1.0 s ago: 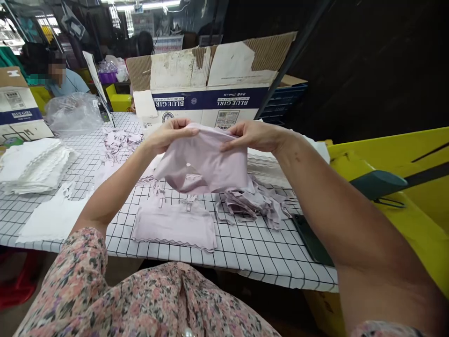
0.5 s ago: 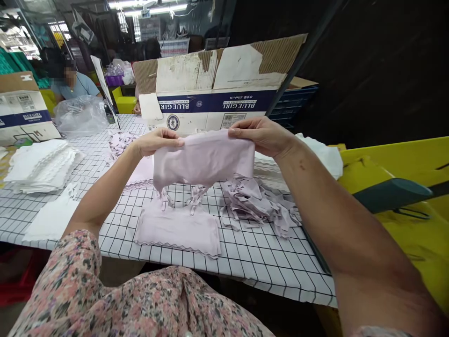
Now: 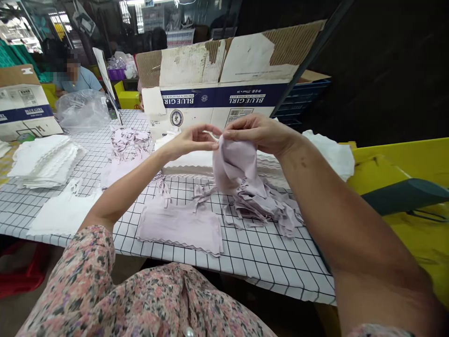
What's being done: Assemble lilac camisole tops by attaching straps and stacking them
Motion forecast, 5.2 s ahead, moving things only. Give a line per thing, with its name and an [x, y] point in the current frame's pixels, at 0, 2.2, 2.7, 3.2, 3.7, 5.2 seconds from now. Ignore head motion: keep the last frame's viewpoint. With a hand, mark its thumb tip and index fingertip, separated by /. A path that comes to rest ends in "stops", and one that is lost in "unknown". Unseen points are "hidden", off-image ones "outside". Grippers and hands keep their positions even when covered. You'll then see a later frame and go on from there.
lilac camisole top: [235, 165] hidden [190, 197] [189, 215] [187, 225] [186, 227]

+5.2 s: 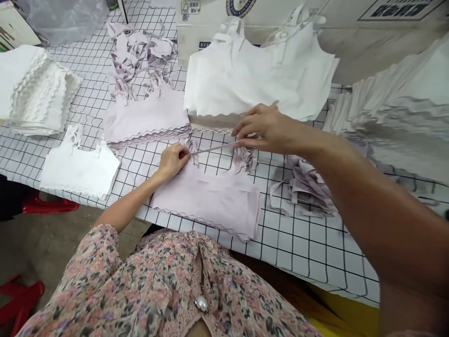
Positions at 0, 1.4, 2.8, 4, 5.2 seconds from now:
lilac camisole top: [207, 197] [209, 207] [207, 201] stops
left hand: [186, 156]/[187, 157] [206, 186]/[201, 186] [185, 183]/[182, 183] stops
right hand: [228, 148]/[236, 148] [204, 178]/[208, 171] [186, 173]/[188, 183] stops

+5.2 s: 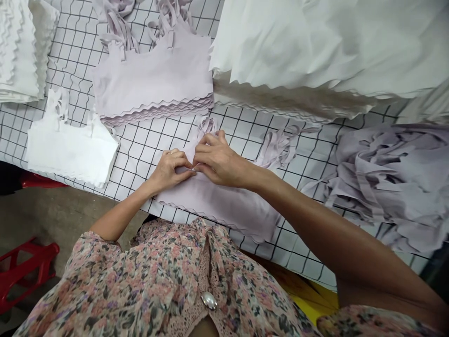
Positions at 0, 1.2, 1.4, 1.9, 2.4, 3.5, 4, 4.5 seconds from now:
lilac camisole top: [219, 196] [217, 184] [221, 185] [218, 181] [220, 187] [246, 208] [225, 192] [220, 193]
left hand: [194, 171]/[189, 173] [199, 196]/[202, 164] [198, 188]/[205, 159] [281, 140]/[264, 144] [399, 76]/[352, 83] [331, 188]/[298, 178] [231, 177]/[232, 168] [236, 179]/[228, 178]
right hand: [195, 163]/[197, 171] [204, 215]/[209, 185] [238, 216]/[252, 186] [212, 199]/[220, 171] [208, 200]/[218, 171] [347, 194]/[316, 183] [277, 178]/[281, 183] [244, 174]/[246, 177]

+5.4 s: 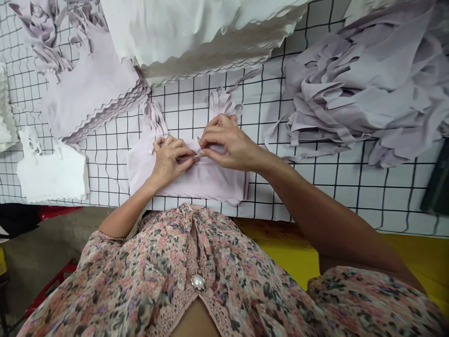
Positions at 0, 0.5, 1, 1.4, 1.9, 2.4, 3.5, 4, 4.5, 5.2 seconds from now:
lilac camisole top: [189, 175] [188, 176] [188, 177] [185, 177] [186, 177] [201, 180] [188, 210] stops
left hand: [198, 156]/[193, 160] [197, 156]/[190, 161] [196, 157]/[187, 162] [195, 155]/[185, 163] [197, 155]/[196, 154] [240, 77]/[237, 78] [171, 178]/[161, 150] [153, 170]/[158, 157] [229, 169]/[243, 150] outside/[444, 215]
right hand: [200, 150]/[202, 154] [197, 150]/[200, 154] [196, 151]/[199, 155] [194, 150]/[196, 155] [196, 183]/[187, 162] [186, 190]/[182, 166] [217, 175]/[223, 149] unknown

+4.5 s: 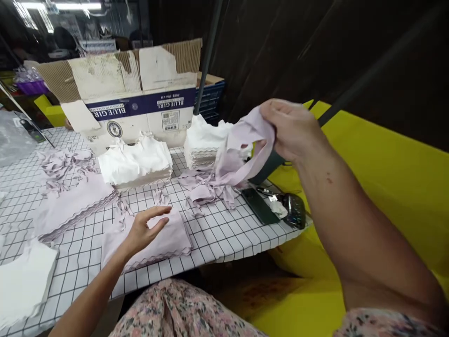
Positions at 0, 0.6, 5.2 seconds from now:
lilac camisole top: [244, 148] [223, 182] [150, 199]
left hand: [169, 218]/[173, 210] [237, 213]/[232, 217] [107, 204]/[99, 203]
right hand: [251, 107]/[257, 120] [231, 143]/[231, 153] [178, 190]/[181, 190]

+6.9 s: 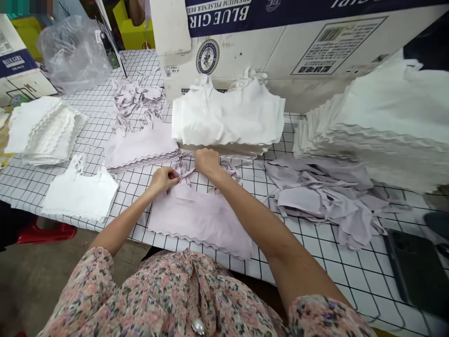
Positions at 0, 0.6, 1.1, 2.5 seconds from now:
left hand: [179, 181]/[177, 181] [190, 165]/[187, 168] [192, 187]/[188, 184] [186, 204]/[183, 205]
right hand: [194, 159]/[194, 161] [191, 160]/[187, 163] [199, 169]/[192, 171] [192, 198]/[194, 204]

